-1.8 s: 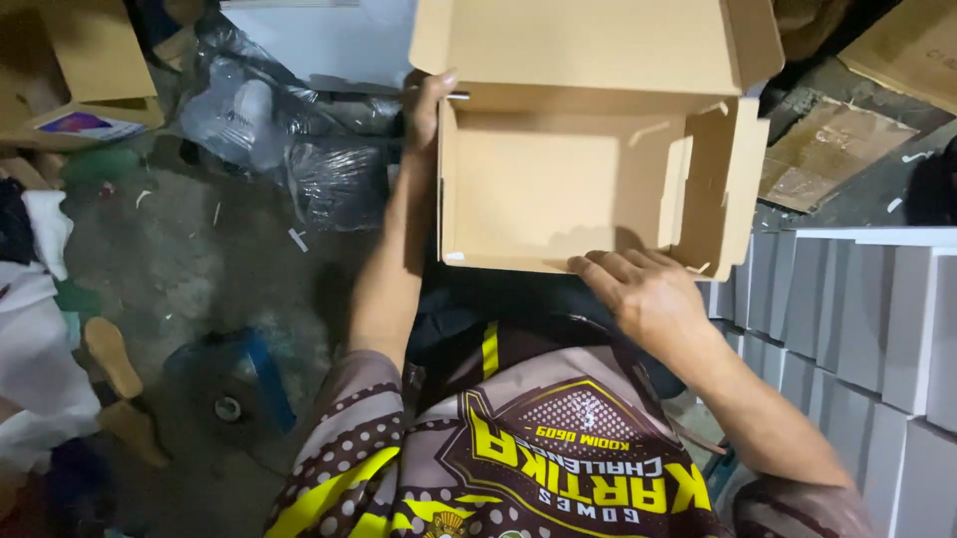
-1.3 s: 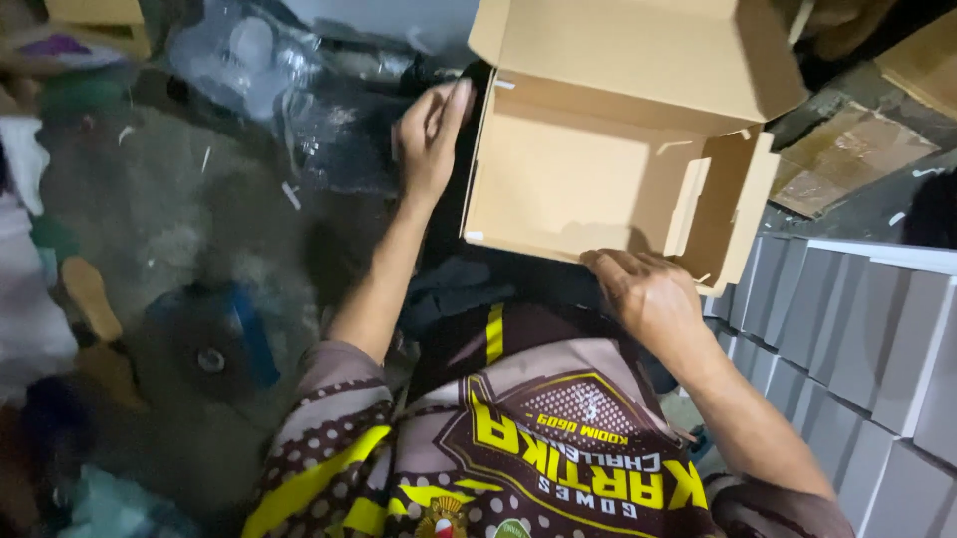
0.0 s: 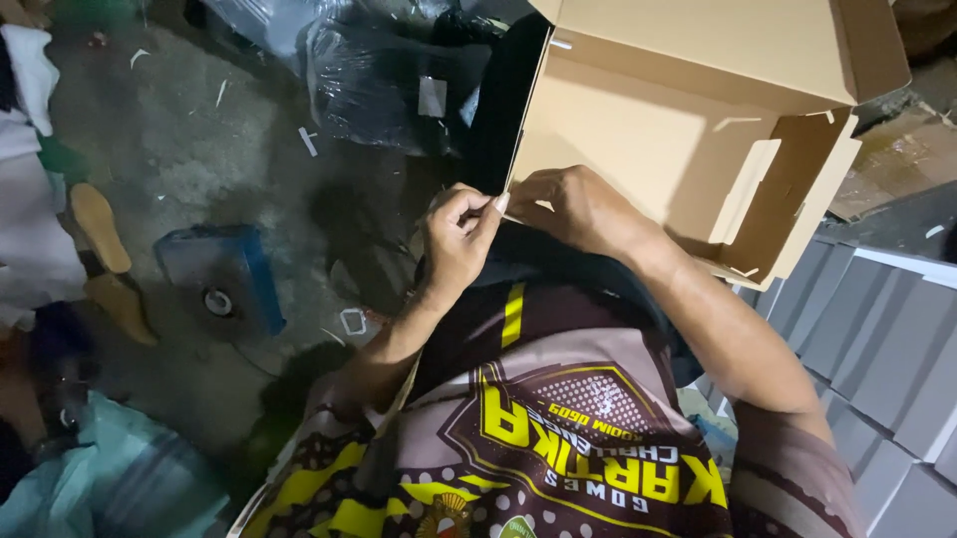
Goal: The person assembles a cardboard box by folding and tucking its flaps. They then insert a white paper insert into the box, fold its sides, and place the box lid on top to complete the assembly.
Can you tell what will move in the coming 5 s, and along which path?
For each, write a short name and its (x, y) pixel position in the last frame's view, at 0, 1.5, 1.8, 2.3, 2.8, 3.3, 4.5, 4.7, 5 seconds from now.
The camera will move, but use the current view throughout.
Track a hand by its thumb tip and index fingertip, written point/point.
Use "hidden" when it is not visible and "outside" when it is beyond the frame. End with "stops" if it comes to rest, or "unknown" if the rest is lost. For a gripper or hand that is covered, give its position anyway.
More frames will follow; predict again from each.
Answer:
white and brown cardboard box with hinged lid: (680, 127) (687, 109) (687, 111) (691, 113) (689, 112) (678, 113) (784, 175) (766, 166) (705, 164)
left hand: (501, 201)/(492, 207) (542, 103)/(551, 33) (542, 100)/(550, 29) (542, 103)/(548, 32) (540, 103)/(546, 33) (538, 101)/(548, 37) (556, 46)/outside outside (587, 12)/(608, 5)
right hand: (514, 211)/(507, 208) (622, 34)/(626, 44) (560, 46)/(567, 51) (566, 34)/(584, 38) (565, 31)/(595, 25) (777, 44)/(761, 42) outside/(925, 150) outside/(935, 154) (850, 195)/(813, 192)

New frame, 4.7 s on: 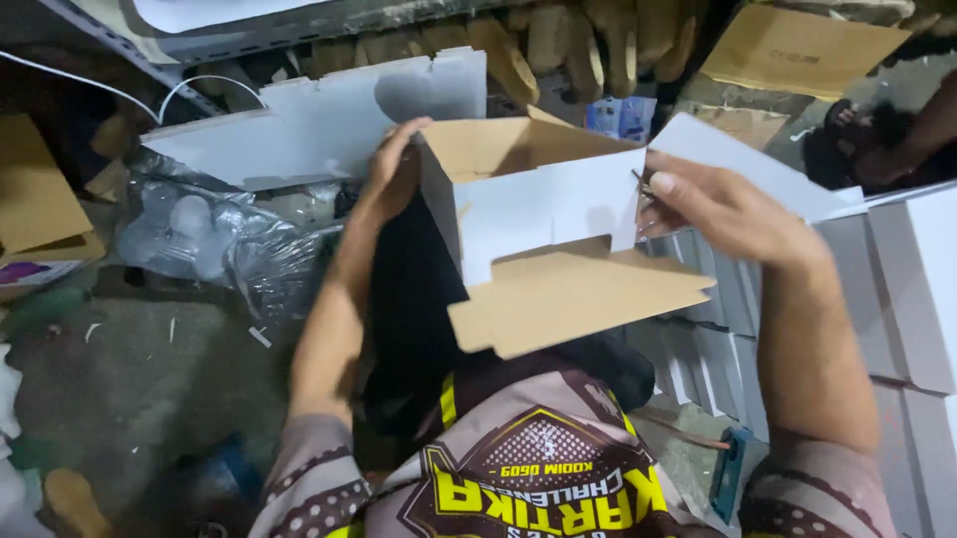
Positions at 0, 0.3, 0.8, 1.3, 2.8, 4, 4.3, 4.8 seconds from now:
white and brown cardboard box with hinged lid: (553, 209) (534, 222) (519, 217) (508, 218) (518, 206) (481, 193) (480, 193) (488, 195)
left hand: (420, 147)/(429, 118) (415, 159)/(426, 149) (423, 166)/(431, 164) (388, 150)/(392, 125) (506, 197)/(506, 198) (432, 144)/(422, 113) (438, 256)/(420, 215) (429, 240)/(393, 206)
right hand: (644, 175)/(624, 162) (596, 207)/(590, 212) (567, 198)/(578, 173) (630, 224)/(614, 209) (485, 284)/(484, 254) (496, 167)/(493, 136) (490, 167)/(488, 134) (492, 176)/(490, 147)

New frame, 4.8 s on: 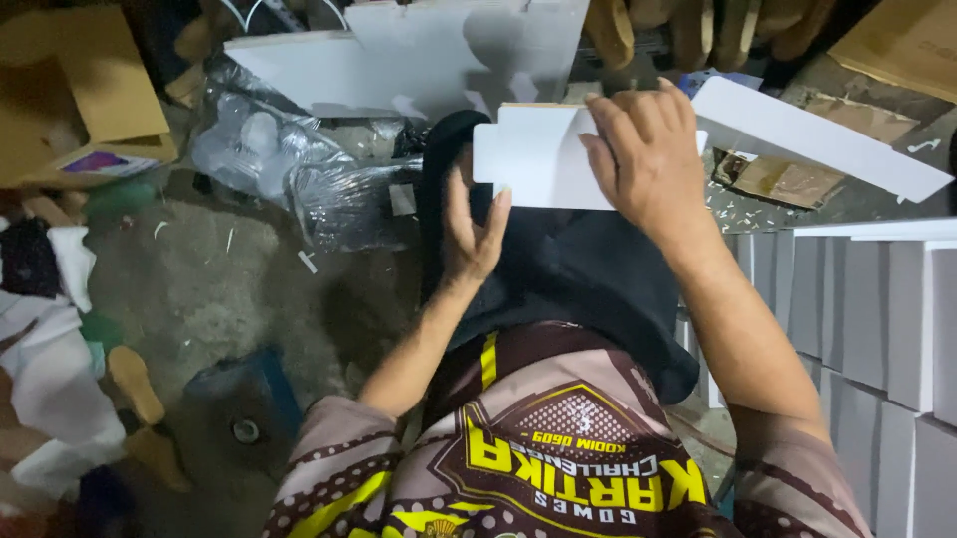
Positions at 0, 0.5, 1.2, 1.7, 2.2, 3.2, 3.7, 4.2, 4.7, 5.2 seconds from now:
white and brown cardboard box with hinged lid: (576, 155) (611, 153) (602, 158) (588, 160) (567, 154) (595, 152) (600, 156) (603, 177) (612, 187) (599, 183)
left hand: (502, 194)/(471, 151) (576, 116)/(568, 112) (578, 125)/(569, 118) (580, 127)/(571, 118) (490, 196)/(473, 162) (510, 195)/(492, 169) (515, 205)/(490, 171) (505, 257)/(493, 241) (500, 265)/(496, 250) (500, 258)/(498, 248)
right hand: (586, 134)/(592, 102) (649, 177)/(660, 164) (669, 181)/(671, 156) (599, 158)/(613, 119) (595, 163)/(611, 114) (609, 189)/(627, 152) (674, 212)/(703, 175) (665, 270)/(679, 245) (678, 277)/(672, 260) (679, 271)/(667, 265)

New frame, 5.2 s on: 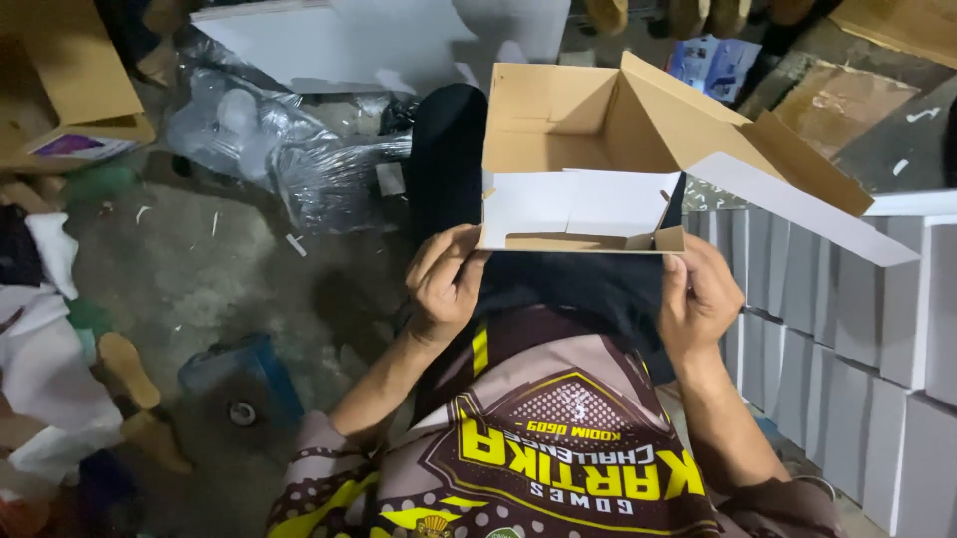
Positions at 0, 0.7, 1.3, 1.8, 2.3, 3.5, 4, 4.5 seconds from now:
white and brown cardboard box with hinged lid: (591, 164) (593, 156) (594, 151) (597, 152) (595, 151) (583, 148) (580, 130) (558, 130)
left hand: (488, 246)/(486, 234) (482, 211)/(478, 185) (482, 182)/(482, 172) (486, 176)/(483, 174) (490, 171)/(509, 125) (515, 178)/(500, 152) (488, 14)/outside (407, 123)/(415, 116)
right hand: (673, 255)/(661, 249) (671, 223)/(686, 197) (685, 183)/(667, 177) (677, 183)/(670, 189) (670, 174)/(690, 99) (615, 178)/(610, 133) (625, 208)/(609, 172) (736, 179)/(697, 173)

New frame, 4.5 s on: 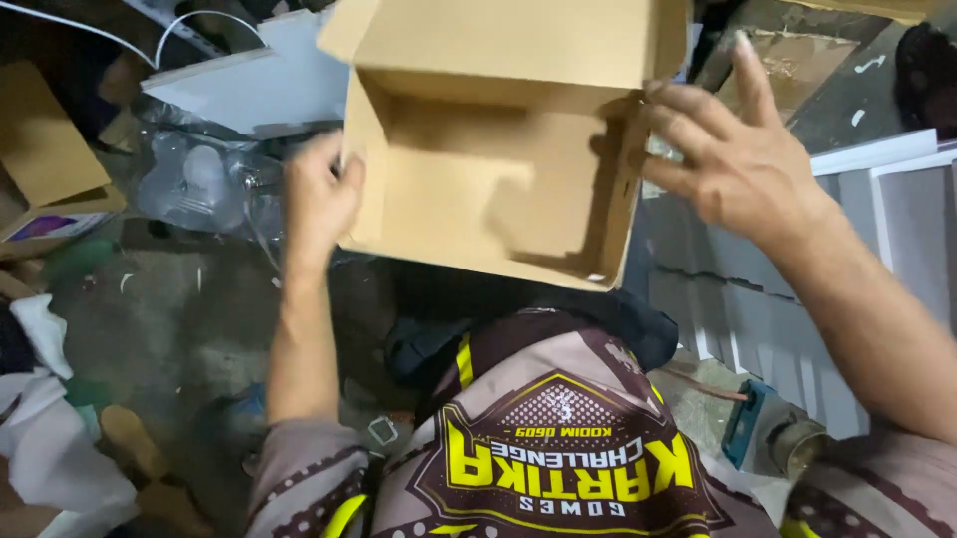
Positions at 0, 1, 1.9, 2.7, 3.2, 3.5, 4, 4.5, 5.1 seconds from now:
white and brown cardboard box with hinged lid: (501, 142) (505, 171) (501, 179) (500, 179) (505, 171) (505, 174) (517, 161) stops
left hand: (355, 158)/(363, 150) (408, 210)/(393, 185) (625, 257)/(624, 269) (620, 276)/(617, 284) (630, 281)/(614, 284) (632, 276)/(624, 278) (616, 146)/(626, 132) (631, 137)/(623, 136) (634, 132)/(624, 124)
right hand: (678, 162)/(640, 162) (633, 247)/(635, 249) (644, 243)/(644, 253) (639, 242)/(648, 257) (641, 170)/(641, 136) (633, 152)/(630, 115) (650, 160)/(638, 138) (653, 161)/(647, 130) (652, 162)/(649, 135)

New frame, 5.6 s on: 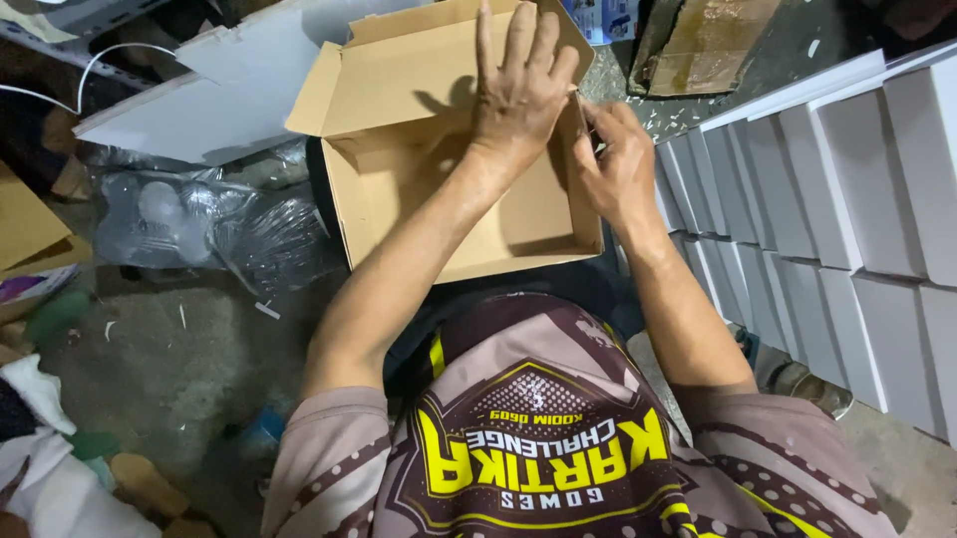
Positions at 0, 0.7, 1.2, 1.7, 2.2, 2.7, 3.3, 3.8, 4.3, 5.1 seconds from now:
white and brown cardboard box with hinged lid: (453, 152) (451, 157) (443, 137) (422, 123) (427, 121) (424, 119) (425, 114) (423, 115) (427, 119) (422, 128)
left hand: (544, 56)/(554, 56) (278, 141)/(290, 149) (302, 116)/(307, 129) (258, 100)/(257, 86) (251, 90)/(241, 65) (252, 95)/(243, 72) (254, 88)/(246, 64) outside outside outside
right hand: (585, 131)/(574, 105) (563, 132)/(563, 106) (576, 78)/(583, 62) (556, 35)/(554, 10) (556, 40)/(561, 7) outside outside outside outside outside

